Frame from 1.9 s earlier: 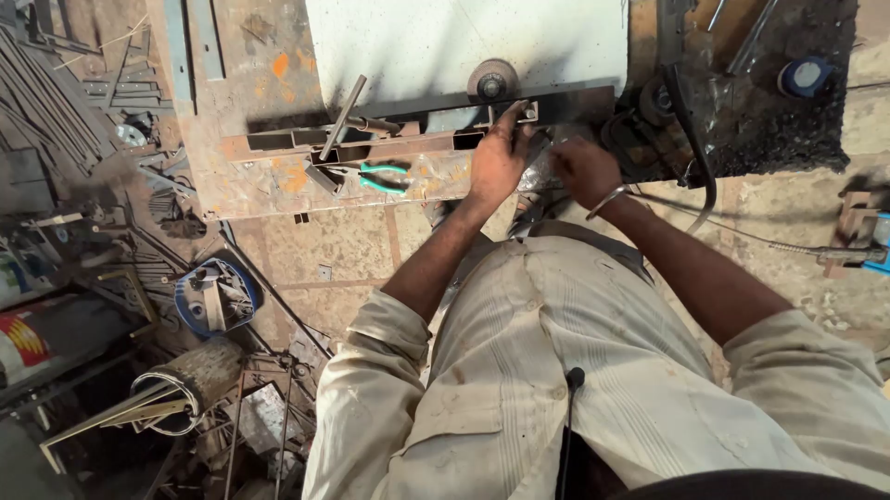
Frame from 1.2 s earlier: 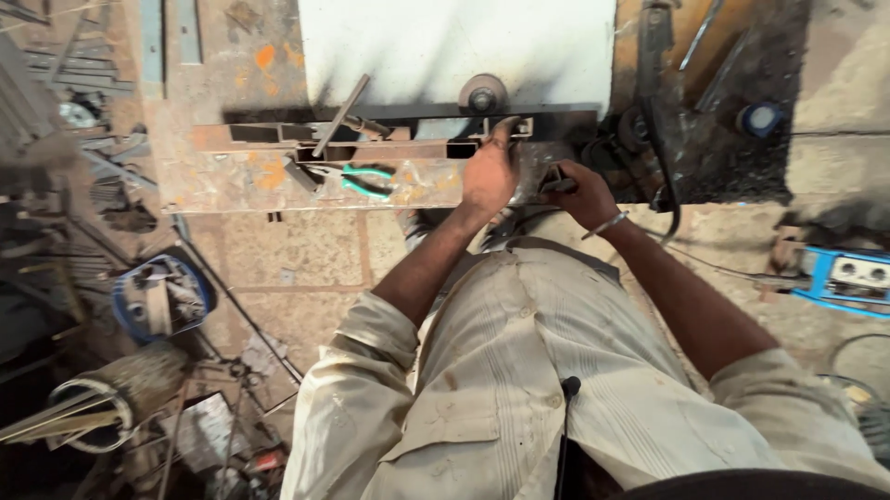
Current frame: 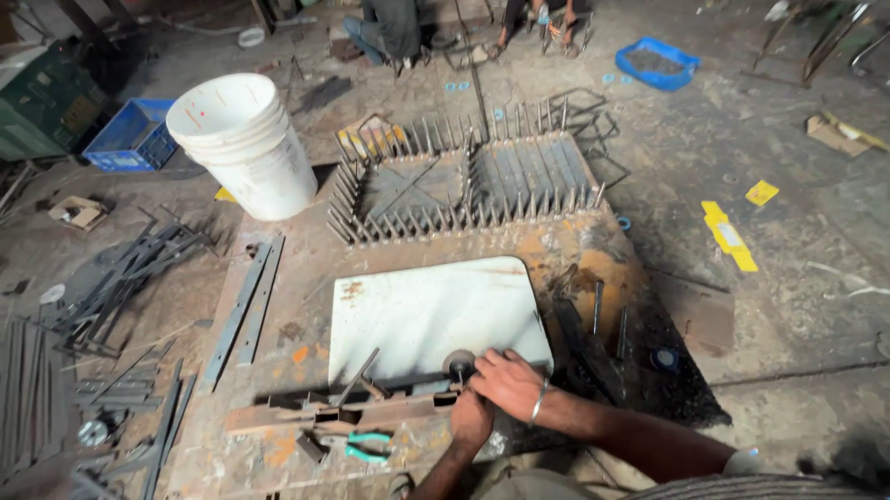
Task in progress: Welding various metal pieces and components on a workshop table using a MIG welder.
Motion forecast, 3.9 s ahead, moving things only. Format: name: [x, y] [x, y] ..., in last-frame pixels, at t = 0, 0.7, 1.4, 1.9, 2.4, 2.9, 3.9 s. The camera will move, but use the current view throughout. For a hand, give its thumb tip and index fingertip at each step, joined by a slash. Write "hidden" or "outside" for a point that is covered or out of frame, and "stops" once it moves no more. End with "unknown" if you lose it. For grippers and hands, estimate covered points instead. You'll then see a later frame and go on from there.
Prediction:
left hand: [489, 389]/[484, 388] [484, 397]/[478, 392] [488, 389]/[474, 383] [485, 395]/[477, 391] [487, 393]/[474, 387] [489, 397]/[467, 374] [489, 395]/[469, 375]
right hand: [484, 390]/[481, 385] [479, 393]/[477, 386] [497, 386]/[475, 371] [492, 393]/[473, 377] [495, 391]/[475, 374] [487, 391]/[483, 377] [546, 399]/[558, 370]

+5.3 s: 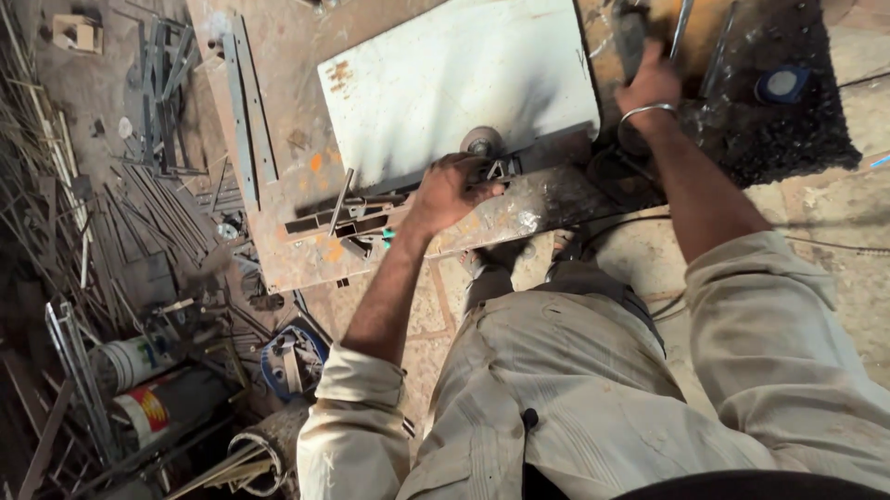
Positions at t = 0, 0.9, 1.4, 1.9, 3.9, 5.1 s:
MIG welding torch with black cable: [630, 49] [568, 259] [552, 263] [548, 256] [546, 249] hidden
small metal bracket piece: [503, 168] [493, 168] [498, 195] hidden [498, 193] [473, 189]
right hand: [620, 83]/[651, 39] [566, 278]/[587, 260] [545, 264]/[556, 264] [546, 251]/[552, 265] [541, 246]/[552, 262] unknown

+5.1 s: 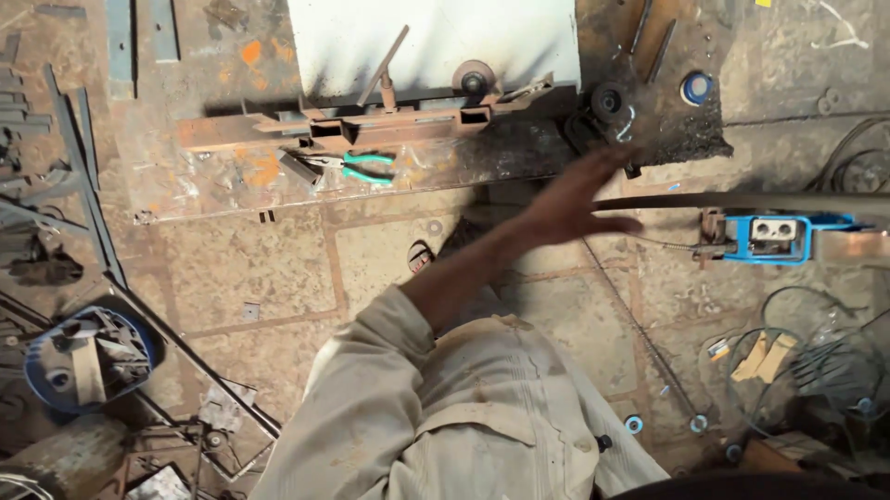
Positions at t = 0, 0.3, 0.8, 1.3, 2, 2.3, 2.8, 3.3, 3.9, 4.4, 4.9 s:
MIG welding torch with black cable: hidden [737, 213] [729, 151] [624, 36] [572, 31] [568, 36] [569, 34] [573, 35] [578, 41] [579, 53] [586, 67]
left hand: [638, 224]/[635, 143] [576, 231]/[568, 221] [479, 216]/[454, 212] [582, 185]/[537, 184] [538, 122]/[502, 114] [539, 123]/[504, 114] [539, 123]/[504, 113] [540, 120]/[507, 112] [539, 121]/[504, 112] [542, 145]/[485, 131] [538, 164]/[487, 143]

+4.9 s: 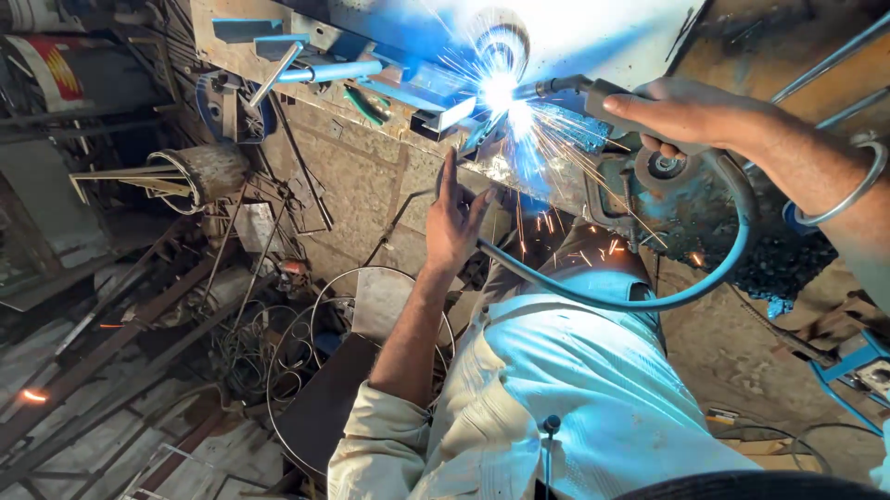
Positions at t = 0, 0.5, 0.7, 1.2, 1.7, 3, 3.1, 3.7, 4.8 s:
MIG welding torch with black cable: [626, 110] [622, 122] [620, 126] [612, 142] [604, 173] [573, 214] [571, 214] [563, 223] [549, 221]
left hand: [489, 196]/[443, 150] [485, 204]/[443, 156] [483, 204]/[443, 157] [467, 206]/[432, 162] [435, 213]/[406, 175] [410, 243]/[389, 212] [407, 244]/[387, 213] [404, 247]/[383, 216] [395, 247]/[376, 218]
right hand: [611, 107]/[638, 135] [610, 123]/[635, 150] [607, 129]/[635, 155] [599, 145]/[626, 174] [592, 166]/[604, 197] [562, 200]/[563, 218] [560, 198]/[564, 218] [552, 205]/[555, 218] [551, 204]/[548, 219]

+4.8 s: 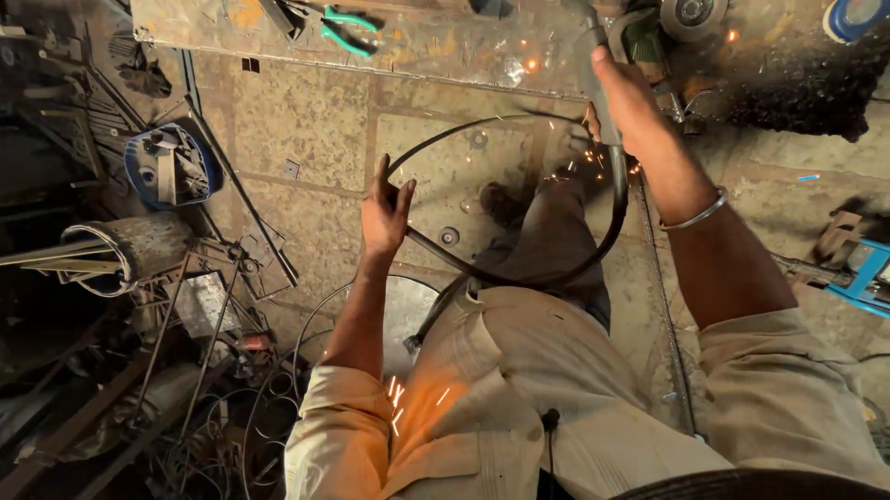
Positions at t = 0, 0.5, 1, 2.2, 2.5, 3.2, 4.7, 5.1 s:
MIG welding torch with black cable: [598, 81] [771, 49] [753, 175] [464, 72] [467, 71] stops
left hand: [411, 184]/[381, 156] [391, 161]/[373, 144] [430, 128]/[427, 106] [441, 47]/[459, 55] [444, 44]/[466, 51] [444, 42]/[473, 62] [447, 38]/[467, 58] [446, 39]/[473, 62]
right hand: [600, 51]/[591, 88] [826, 49]/[747, 80] [806, 172]/[756, 179] [440, 84]/[471, 88] [442, 83]/[471, 92] [446, 85]/[480, 95] stops

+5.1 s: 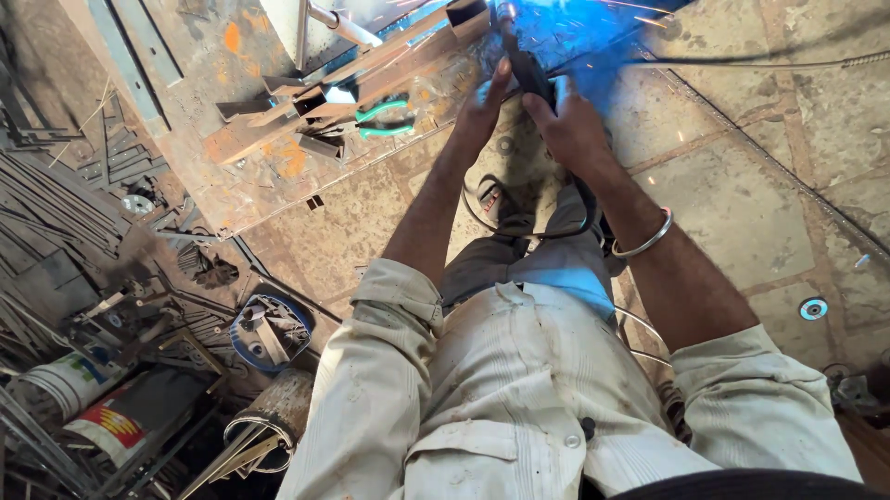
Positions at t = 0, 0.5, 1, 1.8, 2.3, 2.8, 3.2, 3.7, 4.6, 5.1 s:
MIG welding torch with black cable: [531, 76] [531, 77] [533, 78] [535, 79] [537, 81] [537, 78] [575, 73] [592, 47] [587, 54] [589, 54]
left hand: [502, 66]/[523, 73] [504, 68]/[520, 75] [504, 69]/[518, 78] [505, 70]/[519, 75] [507, 70]/[519, 80] [507, 68]/[518, 82] [520, 74]/[510, 73] [562, 64]/[543, 68] [575, 59]/[555, 74] [576, 60]/[547, 94]
right hand: [527, 97]/[548, 94] [528, 100]/[546, 105] [529, 99]/[549, 103] [531, 99]/[551, 101] [531, 100]/[551, 100] [533, 98]/[553, 96] [565, 87]/[578, 87] [598, 59]/[589, 87] stops

